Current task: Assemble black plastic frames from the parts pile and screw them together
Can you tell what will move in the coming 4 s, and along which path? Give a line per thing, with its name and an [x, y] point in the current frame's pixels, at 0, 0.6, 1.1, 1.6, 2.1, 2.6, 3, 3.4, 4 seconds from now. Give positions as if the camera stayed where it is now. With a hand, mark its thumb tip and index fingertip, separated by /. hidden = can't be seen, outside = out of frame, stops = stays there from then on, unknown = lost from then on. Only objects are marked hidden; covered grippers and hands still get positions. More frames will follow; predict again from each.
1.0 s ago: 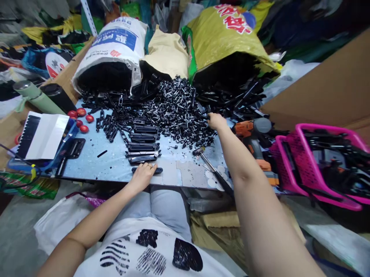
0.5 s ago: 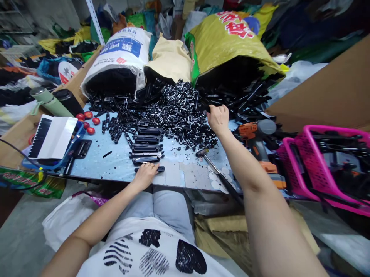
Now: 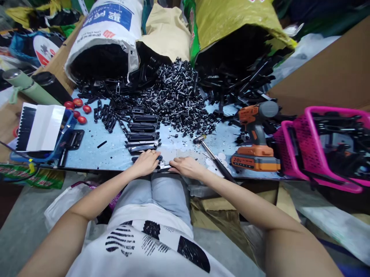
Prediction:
short black plastic bracket: [158, 162] [155, 162] [155, 162] [145, 166] [145, 166] [145, 166] [138, 165] [147, 168] hidden
black plastic frame bar: hidden hidden hidden hidden [155, 158] [153, 159] [154, 160] [155, 161] [160, 163]
left hand: [158, 160]/[161, 155] [161, 168]/[157, 156] [161, 170]/[157, 158] [179, 134]/[181, 136] [137, 153]/[137, 150] [140, 158]/[144, 155] [140, 166]/[139, 164] [143, 163]/[145, 157] [163, 165]/[155, 162]
right hand: [169, 171]/[173, 167] [164, 167]/[168, 163] [165, 167]/[168, 162] [187, 141]/[185, 140] [172, 154]/[173, 153] [167, 162]/[168, 162] [143, 169]/[138, 158] [173, 170]/[169, 158] [173, 172]/[184, 166]

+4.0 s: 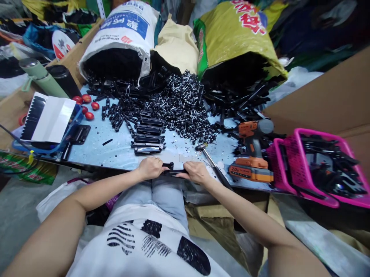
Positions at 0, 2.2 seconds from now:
orange and grey cordless drill: [253, 149] [167, 103]
left hand: [168, 167]/[160, 163] [169, 139]/[159, 125]
right hand: [177, 175]/[187, 170] [156, 110]/[159, 107]

